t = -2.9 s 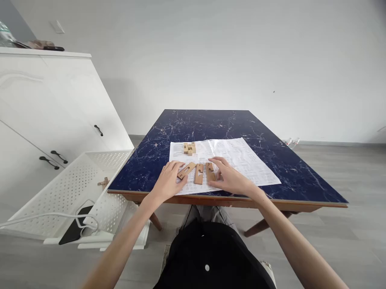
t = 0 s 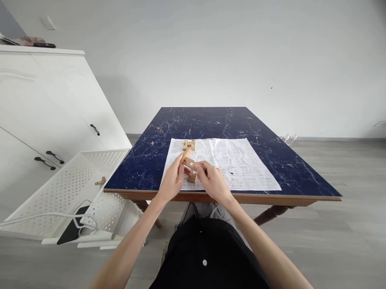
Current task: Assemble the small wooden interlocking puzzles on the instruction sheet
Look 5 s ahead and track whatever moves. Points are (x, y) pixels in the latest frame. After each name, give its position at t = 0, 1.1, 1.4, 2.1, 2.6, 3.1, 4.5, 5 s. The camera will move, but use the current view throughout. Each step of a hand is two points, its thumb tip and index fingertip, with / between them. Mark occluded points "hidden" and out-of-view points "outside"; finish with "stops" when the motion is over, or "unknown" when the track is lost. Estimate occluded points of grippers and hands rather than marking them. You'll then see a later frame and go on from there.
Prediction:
flat brown slotted wooden piece: (186, 155) (187, 159) (189, 161) (186, 163) (186, 159) (188, 165) (182, 162) (181, 165)
flat brown notched wooden piece: (192, 177) (192, 177) (193, 176) (194, 175) (194, 174) (199, 158) (188, 168) (184, 172)
flat brown wooden piece marked 3: (191, 163) (190, 166) (184, 159) (180, 161) (182, 162) (183, 165) (180, 168) (181, 173)
left hand: (186, 163)/(187, 152) (188, 169)/(190, 153) (189, 171)/(193, 154) (188, 170)/(191, 154) (184, 163)/(185, 149) (180, 162)/(175, 148) (179, 163)/(183, 158) (176, 159)/(190, 157)
right hand: (197, 164)/(197, 173) (192, 167)/(197, 177) (189, 165)/(194, 175) (191, 165)/(194, 178) (189, 182)/(190, 166) (199, 164)/(204, 150) (178, 182)/(187, 163) (176, 182)/(187, 164)

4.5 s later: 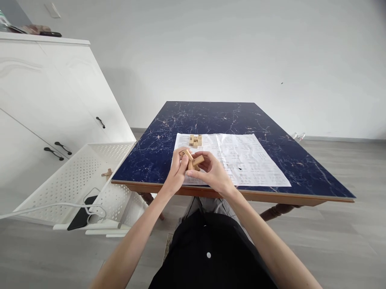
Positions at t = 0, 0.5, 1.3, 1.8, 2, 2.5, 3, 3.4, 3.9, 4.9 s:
flat brown slotted wooden piece: (189, 156) (189, 158) (244, 132) (249, 136) stops
flat brown notched wooden piece: (198, 161) (194, 165) (247, 133) (251, 138) stops
flat brown wooden piece marked 3: (188, 161) (189, 166) (242, 131) (247, 135) (248, 135) (249, 138) stops
pale notched wooden block: (192, 140) (192, 140) (192, 140) (192, 140) (192, 140) (192, 140) (188, 138) (188, 137) (184, 126) (202, 123)
pale notched wooden block: (200, 140) (200, 140) (200, 140) (200, 140) (200, 140) (200, 140) (200, 140) (197, 140) (204, 138) (213, 131)
left hand: (187, 156)/(190, 152) (183, 152)/(198, 150) (188, 152)/(194, 155) (195, 155)/(197, 155) (195, 145)/(195, 142) (195, 144)/(192, 132) (196, 148)/(196, 131) (196, 147)/(193, 131) (187, 128)/(188, 126) (203, 129)/(206, 135)
right hand: (186, 175)/(194, 157) (184, 175)/(195, 158) (235, 135)/(246, 131) (242, 138)/(251, 134) (243, 138)/(251, 132) (255, 126)/(256, 123) (215, 147)/(209, 140) (199, 145)/(196, 133) (204, 139)/(202, 130) (213, 129)/(210, 134)

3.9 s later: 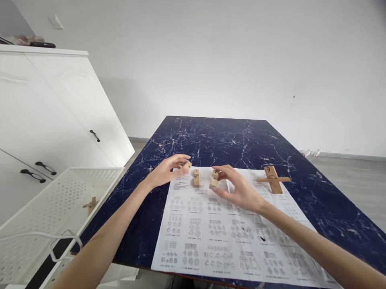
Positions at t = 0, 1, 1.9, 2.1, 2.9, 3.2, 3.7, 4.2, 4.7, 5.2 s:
pale notched wooden block: (187, 166) (213, 169) (221, 171) (219, 169) (213, 169) (218, 177) (225, 175) stops
pale notched wooden block: (196, 177) (196, 177) (196, 177) (196, 177) (196, 177) (196, 177) (196, 177) (196, 174) (210, 182) (206, 183)
pale notched wooden block: (214, 179) (226, 172) (219, 180) (220, 181) (228, 180) (222, 182) (231, 174) (229, 176) (227, 176) (222, 180)
left hand: (191, 170)/(192, 160) (214, 175)/(217, 181) (217, 175)/(221, 186) (215, 174)/(221, 181) (222, 180)/(211, 166) (226, 188)/(216, 174) (217, 187)/(209, 167) (202, 173)/(195, 181) (216, 178)/(213, 183) (210, 175)/(215, 171)
right hand: (214, 188)/(212, 170) (229, 176)/(222, 176) (224, 184)/(225, 183) (226, 184)/(226, 184) (235, 173)/(234, 179) (230, 176)/(227, 179) (239, 167)/(236, 175) (237, 169)/(235, 177) (237, 169)/(232, 175) (231, 175)/(225, 178)

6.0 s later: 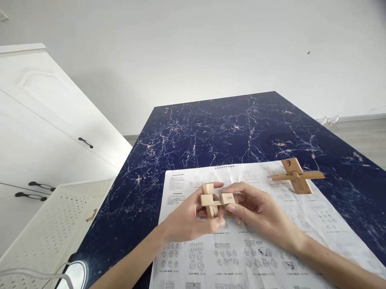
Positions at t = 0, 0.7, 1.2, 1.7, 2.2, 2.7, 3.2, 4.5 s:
pale notched wooden block: (229, 199) (229, 199) (229, 199) (229, 199) (229, 199) (229, 199) (225, 204) (228, 184)
pale notched wooden block: (210, 200) (217, 202) (219, 203) (222, 206) (222, 208) (211, 190) (209, 187) (204, 182)
pale notched wooden block: (218, 200) (219, 203) (220, 200) (223, 198) (222, 201) (212, 186) (208, 183) (203, 178)
left hand: (225, 224)/(224, 188) (231, 220)/(238, 219) (230, 221)/(225, 195) (235, 230)/(227, 188) (235, 236)/(227, 192) (224, 212)/(216, 183) (219, 202)/(213, 182) (217, 194)/(208, 175)
right hand: (227, 204)/(222, 198) (226, 203)/(223, 200) (227, 200)/(226, 202) (226, 197)/(233, 206) (227, 199)/(237, 213) (230, 199)/(227, 187) (224, 207)/(224, 182) (238, 181)/(231, 173)

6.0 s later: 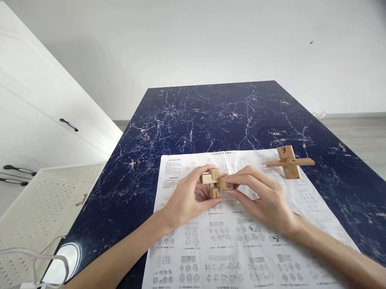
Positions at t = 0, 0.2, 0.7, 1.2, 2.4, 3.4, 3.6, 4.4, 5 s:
pale notched wooden block: (222, 185) (222, 185) (223, 189) (222, 189) (215, 177) (224, 197) (228, 172) (261, 149) (261, 149)
pale notched wooden block: (215, 184) (215, 185) (217, 188) (216, 189) (214, 185) (219, 188) (223, 177) (263, 144) (263, 144)
pale notched wooden block: (211, 178) (212, 179) (213, 183) (213, 182) (211, 176) (214, 192) (220, 172) (264, 147) (264, 147)
left hand: (225, 202)/(218, 171) (225, 206)/(219, 172) (228, 209)/(221, 173) (230, 207)/(221, 176) (228, 200)/(214, 173) (226, 211)/(225, 175) (227, 200)/(218, 161) (217, 184)/(214, 167) (211, 176)/(211, 172)
right hand: (229, 188)/(224, 183) (229, 190)/(223, 186) (230, 191)/(225, 189) (229, 190)/(224, 188) (232, 183)/(226, 172) (227, 184)/(231, 201) (235, 169)/(238, 191) (251, 155)/(253, 161) (243, 160)/(250, 168)

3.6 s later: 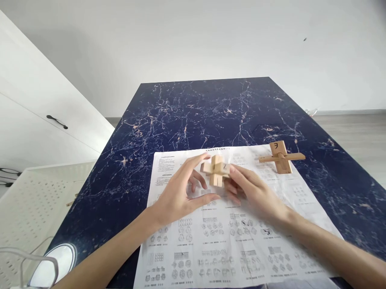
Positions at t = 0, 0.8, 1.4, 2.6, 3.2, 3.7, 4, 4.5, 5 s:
pale notched wooden block: (221, 169) (254, 145) stops
pale notched wooden block: (217, 173) (256, 141) stops
pale notched wooden block: (213, 169) (257, 144) stops
left hand: (220, 197)/(211, 157) (210, 181)/(207, 164) (204, 173)/(204, 169) (170, 156)/(149, 171) (161, 154)/(142, 169) (158, 152)/(142, 169) (159, 151)/(142, 168) (162, 152)/(145, 169) (168, 152)/(150, 168)
right hand: (227, 166)/(231, 187) (244, 151)/(245, 157) (236, 156)/(243, 164) (235, 151)/(239, 159) (242, 151)/(254, 167) (243, 152)/(255, 169) (243, 151)/(254, 168) (274, 132)/(262, 166) (272, 133)/(267, 166)

